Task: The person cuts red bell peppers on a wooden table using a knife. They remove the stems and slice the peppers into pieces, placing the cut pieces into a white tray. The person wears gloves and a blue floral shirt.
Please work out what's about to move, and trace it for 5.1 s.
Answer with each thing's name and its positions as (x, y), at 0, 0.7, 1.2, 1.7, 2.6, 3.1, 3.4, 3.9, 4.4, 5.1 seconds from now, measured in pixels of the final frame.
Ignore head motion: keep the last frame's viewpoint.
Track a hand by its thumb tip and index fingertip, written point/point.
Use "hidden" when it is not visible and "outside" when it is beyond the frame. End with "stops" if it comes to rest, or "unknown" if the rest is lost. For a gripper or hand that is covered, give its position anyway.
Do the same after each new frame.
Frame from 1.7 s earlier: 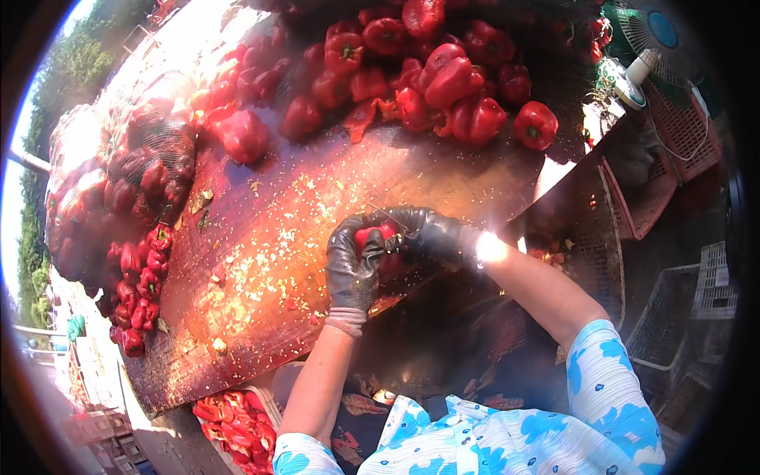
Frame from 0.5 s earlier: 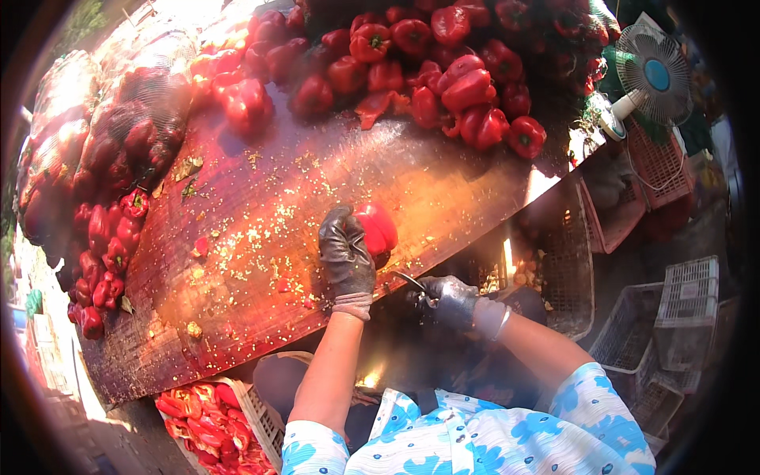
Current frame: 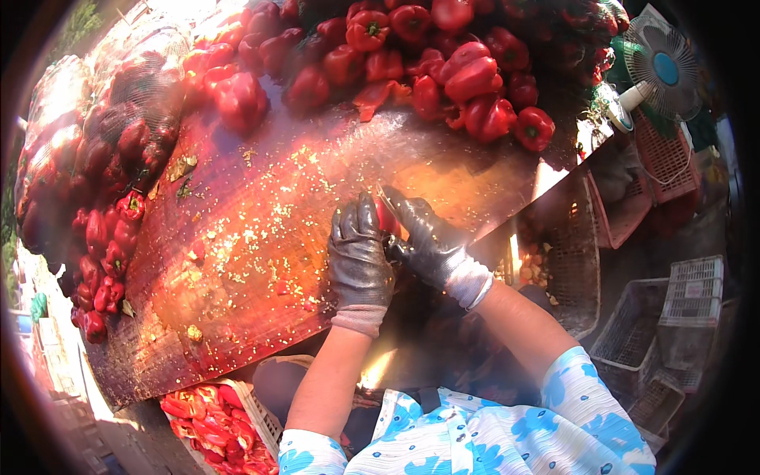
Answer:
curved knife: (407, 198) (371, 192) (407, 184) (339, 221) hidden hidden (343, 176) (449, 140) (383, 209) (405, 162)
red bell pepper: (382, 217) (370, 231) (371, 236) (352, 239) (342, 245) (345, 241) (347, 237) (364, 235) (363, 238) (391, 240)
left hand: (381, 244)/(364, 195) (381, 245)/(357, 218) (357, 245)/(335, 221) (336, 229)/(333, 215) (318, 223)/(319, 215) (329, 227)/(320, 213) (339, 229)/(329, 214) (330, 226)/(320, 213) (331, 232)/(321, 223) (369, 234)/(360, 222)
right hand: (386, 239)/(387, 198) (374, 218)/(371, 199) (397, 215)/(398, 179) (356, 249)/(337, 216) (334, 229)/(336, 214) (328, 208)/(332, 201) (335, 196)/(332, 201) (455, 175)/(433, 166) (399, 230)/(387, 206) (403, 191)/(401, 186)

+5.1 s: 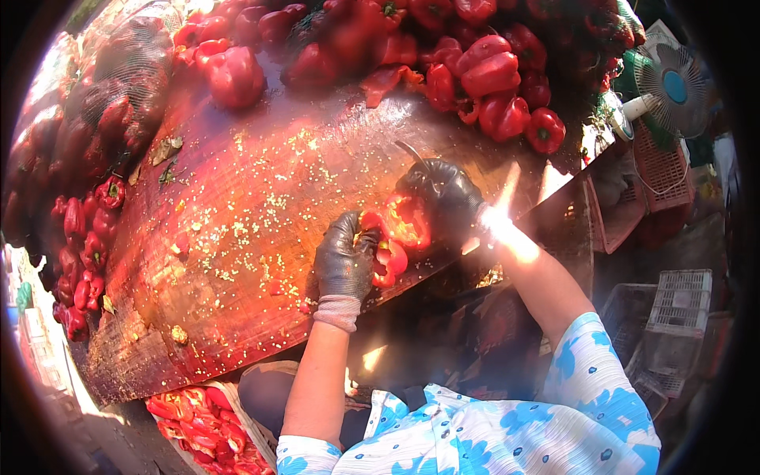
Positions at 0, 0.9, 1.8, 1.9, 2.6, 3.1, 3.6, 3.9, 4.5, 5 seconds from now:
curved knife: (412, 154) hidden (192, 471) (213, 461) (368, 357) (550, 218) (555, 112) (556, 132) (403, 227) (409, 216)
red bell pepper: (392, 237) hidden (200, 472) (209, 455) hidden hidden hidden hidden hidden hidden
red bell pepper: (545, 131) (545, 131) (545, 131) (545, 131) (545, 131) (545, 131) (545, 131) (535, 151) (380, 216) (388, 217)
left hand: (369, 230)/(360, 217) (371, 315)/(384, 298) outside (243, 473)/(222, 464) (237, 410)/(227, 397) (202, 376)/(204, 369) (426, 271)/(432, 256) (475, 247)/(478, 230) (361, 205)/(346, 193) (375, 213)/(362, 198)
right hand: (409, 186)/(406, 180) (483, 308)/(444, 241) outside/(203, 474) outside/(213, 461) (359, 389)/(327, 348) (540, 215)/(525, 210) (543, 121)/(543, 113) (549, 144)/(539, 137) (399, 232)/(389, 232) (403, 234)/(393, 253)

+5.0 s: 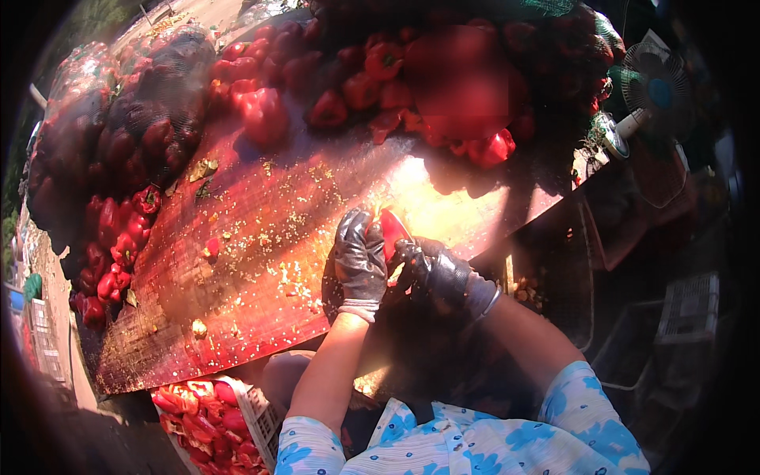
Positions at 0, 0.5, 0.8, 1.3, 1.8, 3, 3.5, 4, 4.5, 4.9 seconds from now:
curved knife: (404, 232) (393, 255) (433, 247) (383, 208) (404, 188) (392, 206) (383, 208) (403, 197) (376, 176) (371, 196)
red bell pepper: (387, 234) (384, 234) (384, 232) (380, 235) (388, 226) (386, 241) (383, 232) (392, 234) (390, 241) (374, 250)
left hand: (377, 231)/(367, 218) (360, 228)/(354, 218) (364, 224)/(361, 208) (378, 242)/(373, 217) (367, 258)/(375, 230) (381, 224)/(381, 213) (365, 208)/(370, 212) (374, 213)/(374, 215) (377, 249)/(370, 233) (361, 241)/(359, 228)
right hand: (397, 245)/(391, 264) (390, 274)/(388, 283) (426, 276)/(419, 267) (384, 244)/(380, 209) (394, 204)/(390, 193) (406, 225)/(410, 214) (409, 225)/(404, 215) (402, 206)/(404, 193) (399, 198)/(396, 188) (397, 224)/(391, 203)

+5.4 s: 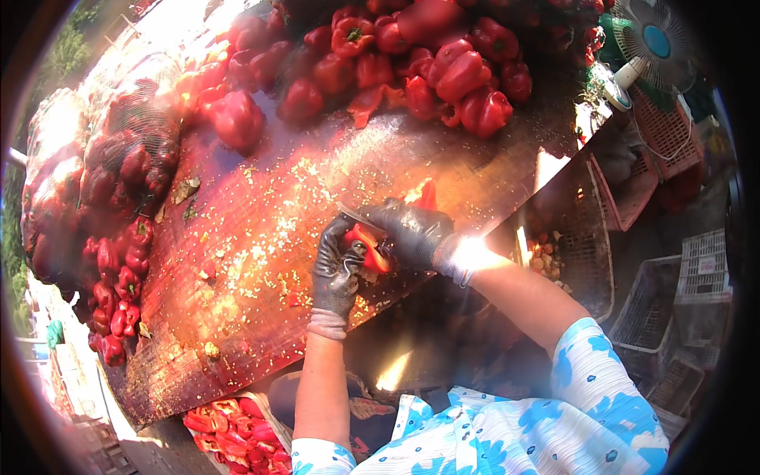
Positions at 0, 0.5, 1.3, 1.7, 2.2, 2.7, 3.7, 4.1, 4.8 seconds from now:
curved knife: (360, 217) (348, 215) (469, 162) (572, 229) (575, 246) (577, 243) (497, 76) (399, 132) (369, 226)
red bell pepper: (378, 241) (369, 245) (368, 238) (187, 388) (248, 451) hidden hidden hidden hidden
large red bell pepper: (460, 71) (460, 71) (460, 71) (460, 71) (460, 71) (460, 71) (460, 75) (376, 175) (347, 240)
left hand: (359, 242)/(349, 221) (358, 231)/(349, 228) (320, 237)/(319, 236) (178, 424)/(160, 416) (288, 471)/(271, 468) (247, 429)/(229, 430) (450, 57)/(424, 52) (366, 163)/(339, 145) (329, 225)/(319, 216)
right hand: (375, 250)/(359, 218) (358, 238)/(362, 228) (470, 195)/(452, 188) (577, 233)/(566, 217) (582, 244)/(573, 232) (563, 249)/(554, 244) (483, 80)/(476, 75) (394, 152)/(379, 147) (360, 255)/(362, 267)

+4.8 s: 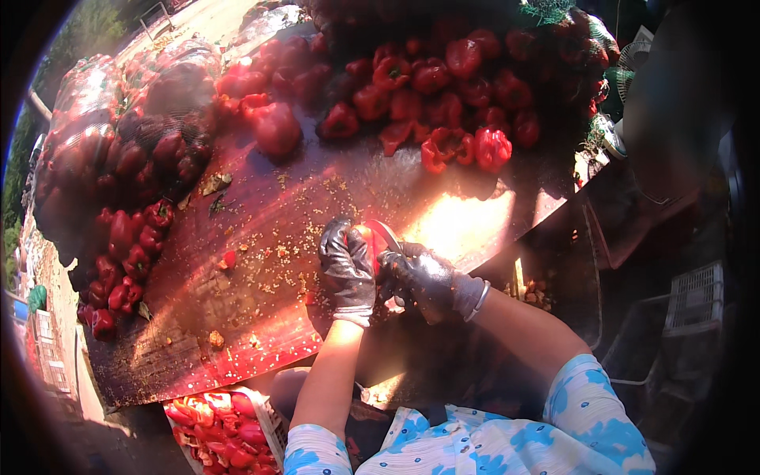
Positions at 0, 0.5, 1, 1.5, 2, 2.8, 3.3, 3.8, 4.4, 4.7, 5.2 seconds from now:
curved knife: (391, 237) (388, 277) (414, 273) (378, 214) (380, 203) (382, 196) (382, 192) (415, 182) (459, 190) (432, 225) (393, 239)
large red bell pepper: (370, 247) (371, 255) (367, 256) (372, 266) (362, 265) (379, 266) (380, 268) (374, 252) (358, 223) (187, 357) outside
left hand: (355, 233)/(347, 225) (347, 234)/(343, 233) (335, 235)/(328, 227) (359, 256)/(351, 237) (326, 247)/(315, 228) (363, 244)/(362, 232) (357, 244)/(361, 233) (398, 275)/(380, 246) (373, 233)/(369, 229) (199, 356)/(197, 357) outside
right hand: (381, 261)/(379, 274) (381, 300)/(383, 307) (402, 302)/(404, 296) (381, 234)/(387, 226) (383, 231)/(383, 206) (378, 251)/(366, 228) (375, 221)/(379, 212) (395, 201)/(393, 197) (478, 200)/(458, 189) (460, 239)/(433, 215) (410, 249)/(389, 231)

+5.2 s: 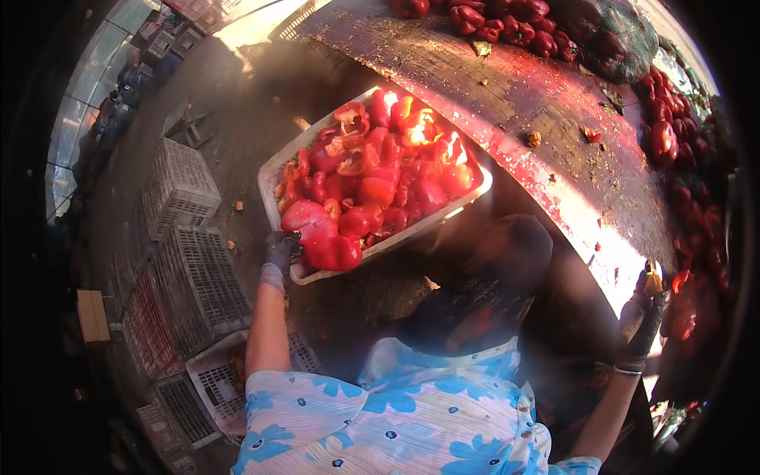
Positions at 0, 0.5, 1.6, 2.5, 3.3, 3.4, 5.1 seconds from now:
curved knife: (652, 275) (643, 272) (659, 380) (665, 296) (653, 281) (652, 281) hidden
red bell pepper: (683, 321) (683, 321) (683, 321) (657, 284) (630, 280) (629, 281) (646, 287)
left hand: (291, 234)/(287, 229) (338, 224)/(317, 200) (570, 153)/(575, 143) (653, 282)/(657, 261) (627, 264)/(637, 251) (627, 267)/(637, 251) (632, 281)/(652, 266)
right hand: (653, 291)/(651, 270) (654, 292)/(647, 264) (656, 373)/(659, 367) (660, 301)/(658, 283) (650, 287)/(635, 295) (648, 286)/(634, 295) (639, 290)/(651, 284)

